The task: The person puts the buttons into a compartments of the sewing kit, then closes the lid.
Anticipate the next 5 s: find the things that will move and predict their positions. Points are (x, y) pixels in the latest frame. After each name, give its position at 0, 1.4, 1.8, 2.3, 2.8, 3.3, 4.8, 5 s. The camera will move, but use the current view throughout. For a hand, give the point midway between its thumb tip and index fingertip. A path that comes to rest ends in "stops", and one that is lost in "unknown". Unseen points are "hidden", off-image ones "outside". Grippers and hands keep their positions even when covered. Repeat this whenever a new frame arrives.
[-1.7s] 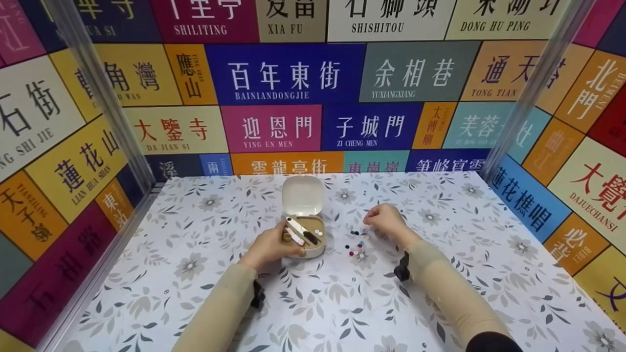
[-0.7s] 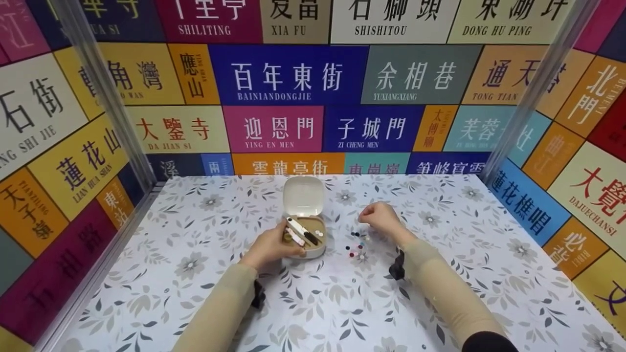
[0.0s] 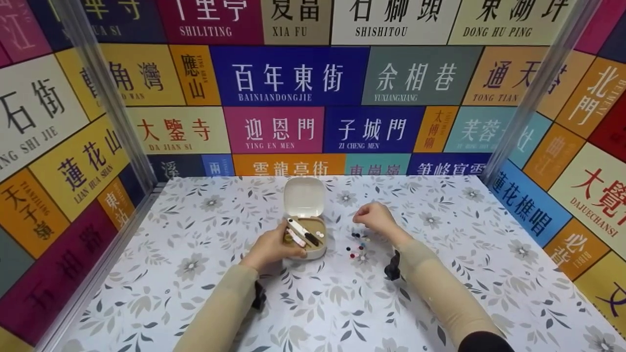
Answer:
small white button: (354, 221) (346, 219) (343, 219) (340, 220) (336, 220) (331, 222) (320, 230) (320, 229)
right hand: (360, 215) (351, 213) (349, 213) (346, 214) (341, 215) (336, 216) (327, 224) (327, 225)

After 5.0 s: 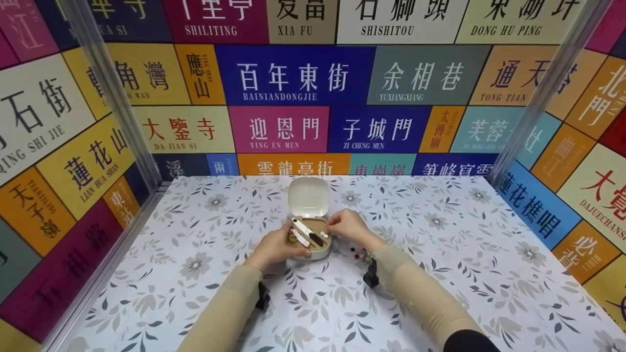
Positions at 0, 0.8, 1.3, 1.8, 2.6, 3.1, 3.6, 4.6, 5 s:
right hand: (332, 225) (331, 226) (330, 225) (334, 222) (365, 225) (376, 231) (379, 235) stops

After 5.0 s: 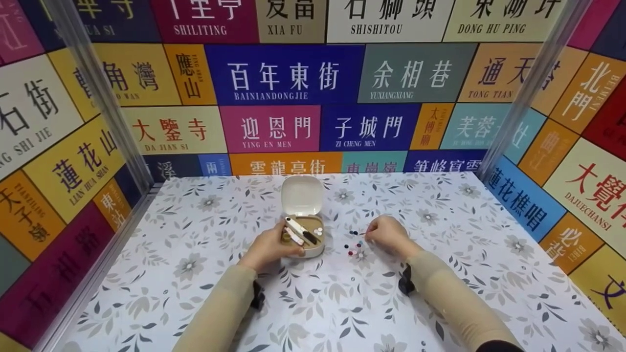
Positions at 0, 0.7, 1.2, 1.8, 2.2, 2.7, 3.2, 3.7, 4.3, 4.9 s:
small white button: (365, 236) (368, 232) (369, 230) (368, 227) (366, 226) (365, 224) (362, 223) (360, 222) (355, 224) (349, 223)
right hand: (373, 233) (375, 226) (376, 223) (375, 222) (374, 221) (371, 219) (369, 218) (367, 217) (361, 219) (357, 219)

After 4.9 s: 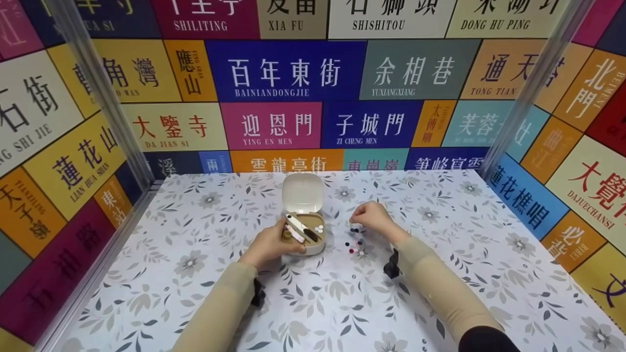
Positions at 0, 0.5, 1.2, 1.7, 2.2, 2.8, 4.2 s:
small white button: (350, 221) (347, 222) (340, 222) (336, 220) (334, 219) (329, 218) (319, 222)
right hand: (358, 217) (355, 217) (347, 217) (344, 215) (341, 214) (336, 212) (324, 217)

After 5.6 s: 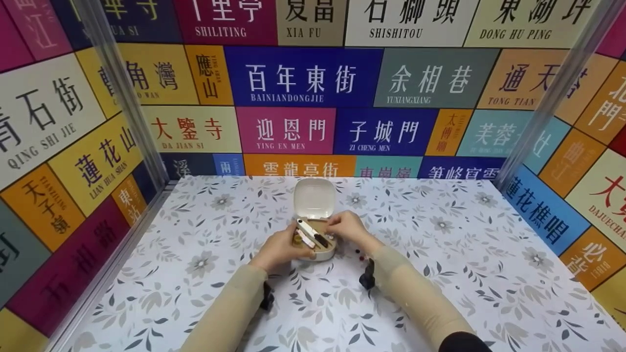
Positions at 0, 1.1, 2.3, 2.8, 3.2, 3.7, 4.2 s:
right hand: (332, 225) (369, 222) (373, 232) (374, 234) unknown

